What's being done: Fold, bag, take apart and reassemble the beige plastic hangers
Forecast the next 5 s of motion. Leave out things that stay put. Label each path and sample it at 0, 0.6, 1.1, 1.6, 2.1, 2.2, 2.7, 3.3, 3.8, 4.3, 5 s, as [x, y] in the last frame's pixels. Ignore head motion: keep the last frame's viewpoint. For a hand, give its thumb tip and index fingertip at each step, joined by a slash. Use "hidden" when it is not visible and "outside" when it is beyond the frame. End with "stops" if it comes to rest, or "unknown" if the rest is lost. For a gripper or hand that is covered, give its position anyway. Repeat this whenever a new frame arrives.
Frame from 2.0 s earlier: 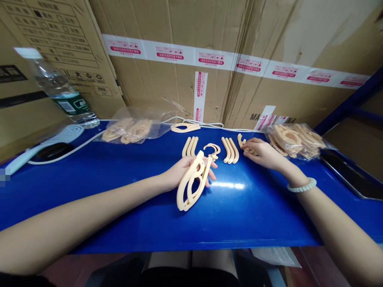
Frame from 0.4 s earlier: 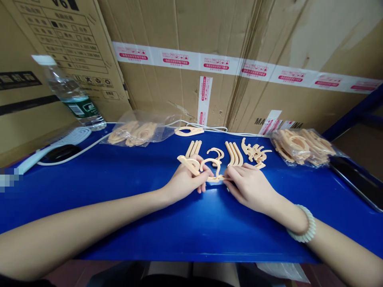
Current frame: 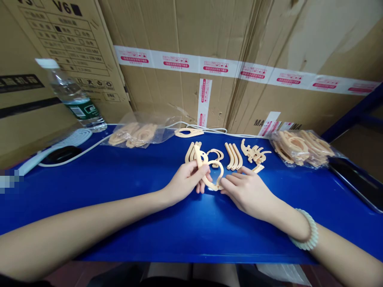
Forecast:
beige folding hanger: [204, 171] [203, 173] [201, 172] [201, 170] [201, 170] [201, 170] [200, 169] [205, 168] [207, 171] [210, 168] [211, 180]
curved beige hanger arm: [250, 174] [243, 168] [258, 155] [242, 156] [240, 156] [240, 156] [239, 152] stops
small beige hanger clip: hidden hidden hidden hidden hidden hidden hidden hidden hidden [235, 172] [236, 197]
left hand: [213, 163]/[208, 173] [212, 164]/[206, 175] [208, 161]/[203, 172] [209, 160]/[203, 170] [209, 160]/[204, 170] [209, 160]/[205, 170] [208, 160]/[204, 170] [213, 170]/[210, 171] [211, 168]/[210, 180] [207, 171]/[215, 162] [214, 180]/[206, 184]
right hand: [221, 185]/[227, 189] [225, 185]/[222, 190] [240, 164]/[236, 163] [247, 165]/[238, 166] [244, 168]/[238, 165] [241, 169]/[235, 162] [233, 185]/[224, 165] [231, 176]/[222, 163] [231, 183]/[217, 167] [231, 168]/[227, 170] [220, 182]/[225, 194]

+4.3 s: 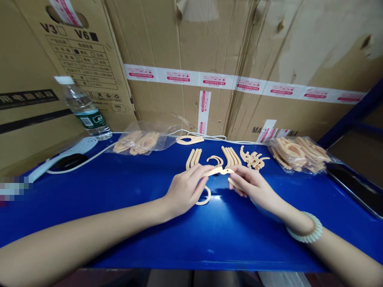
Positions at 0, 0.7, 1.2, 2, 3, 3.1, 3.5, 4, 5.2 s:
beige folding hanger: [209, 174] [210, 186] [201, 190] [195, 182] [203, 181] [205, 179] [206, 191] [180, 153] [187, 159]
small beige hanger clip: [233, 177] [235, 202] [226, 190] [254, 159] hidden hidden hidden hidden hidden
beige hanger hook: hidden hidden hidden hidden [228, 176] [228, 178] [228, 181] [241, 171] [216, 160]
left hand: [206, 177]/[214, 168] [213, 185]/[206, 190] [212, 181]/[206, 189] [201, 166]/[199, 164] [201, 166]/[190, 147] [204, 174]/[201, 156] [216, 195]/[212, 195] [201, 172]/[201, 175] [194, 177]/[196, 169]
right hand: [229, 174]/[226, 175] [219, 187]/[224, 199] [223, 190]/[228, 198] [259, 161]/[247, 160] [220, 198]/[220, 194] [221, 196]/[221, 192] [217, 201]/[219, 196] [233, 174]/[233, 176] [216, 173]/[211, 167]

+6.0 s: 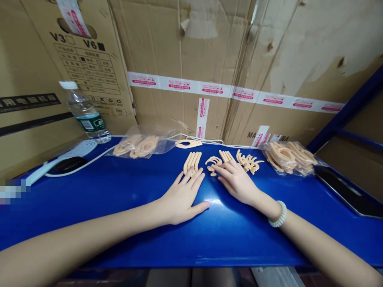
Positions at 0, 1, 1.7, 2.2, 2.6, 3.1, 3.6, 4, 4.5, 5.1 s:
beige folding hanger: [189, 143] [189, 143] [189, 143] [189, 143] [189, 143] [191, 143] [197, 140] [217, 175] [215, 181] [210, 169]
right hand: [220, 175]/[212, 167] [242, 168]/[234, 160] [248, 165]/[239, 159] [239, 165]/[233, 167] [237, 168]/[231, 170] [240, 162]/[234, 164] [245, 157]/[241, 153] [224, 176]/[226, 183] [221, 183]/[223, 188] [232, 168]/[230, 169]

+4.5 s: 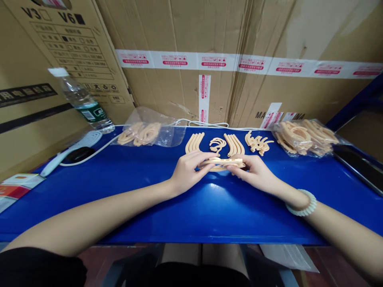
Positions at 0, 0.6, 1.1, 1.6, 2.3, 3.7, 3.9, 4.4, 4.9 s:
beige folding hanger: [220, 164] [214, 152] [221, 170] [215, 180] [203, 183] [208, 167] [211, 165] [208, 163] [205, 161]
small beige hanger clip: hidden hidden hidden [245, 170] [254, 186] hidden hidden hidden hidden
curved beige hanger arm: hidden hidden hidden hidden hidden hidden hidden [239, 156] [265, 137]
left hand: [212, 163]/[216, 157] [195, 141]/[193, 142] [219, 170]/[214, 171] [219, 170]/[218, 178] [221, 167]/[213, 178] [207, 142]/[217, 149] [217, 154]/[219, 161] [215, 153]/[209, 169] [213, 150]/[207, 167]
right hand: [227, 167]/[229, 172] [238, 151]/[236, 152] [229, 165]/[229, 163] [232, 170]/[222, 173] [236, 170]/[226, 173] [217, 182]/[214, 182] [218, 178]/[217, 178] [226, 171]/[224, 177] [251, 146]/[245, 144]

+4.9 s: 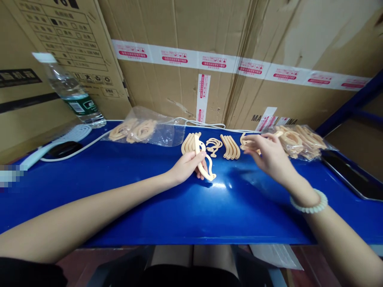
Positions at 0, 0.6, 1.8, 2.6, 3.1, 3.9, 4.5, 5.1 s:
beige folding hanger: [202, 161] [204, 163] [207, 159] [209, 160] [209, 156] [208, 170] [210, 169] [190, 170]
curved beige hanger arm: [263, 140] [245, 148] [238, 146] stops
small beige hanger clip: hidden hidden hidden hidden [233, 157] [228, 173] [229, 173] [243, 164]
left hand: [210, 151]/[204, 167] [212, 153]/[205, 169] [212, 159]/[208, 158] [211, 158]/[215, 156] [205, 156]/[211, 155] [214, 170]/[203, 172] [216, 169]/[206, 173] [205, 151]/[205, 161]
right hand: [248, 148]/[242, 145] [245, 154]/[238, 153] [234, 162]/[224, 153] [235, 175]/[219, 157] [232, 154]/[229, 153] [219, 172]/[220, 180] [222, 172]/[218, 175] [240, 147]/[236, 155]

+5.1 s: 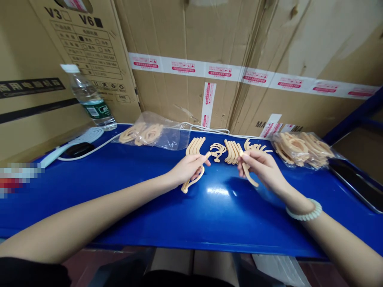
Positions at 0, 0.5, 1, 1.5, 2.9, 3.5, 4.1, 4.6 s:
beige folding hanger: [194, 174] [207, 177] [210, 175] [207, 174] [198, 158] [179, 168] [188, 149] [189, 150]
small beige hanger clip: [247, 170] [258, 152] hidden hidden hidden hidden hidden hidden
beige hanger hook: hidden hidden hidden [227, 173] [237, 173] [239, 164] [223, 148] [218, 152]
left hand: [209, 156]/[209, 166] [211, 161]/[212, 164] [214, 160]/[212, 160] [211, 160]/[206, 143] [216, 181]/[213, 184] [175, 186]/[180, 190] [188, 157]/[194, 156] [170, 153]/[179, 148]
right hand: [243, 154]/[240, 161] [262, 151]/[253, 152] [231, 180]/[223, 175] [221, 191]/[218, 186] [229, 177]/[226, 175] [234, 166]/[231, 164] [224, 149]/[221, 148] [230, 156]/[221, 152]

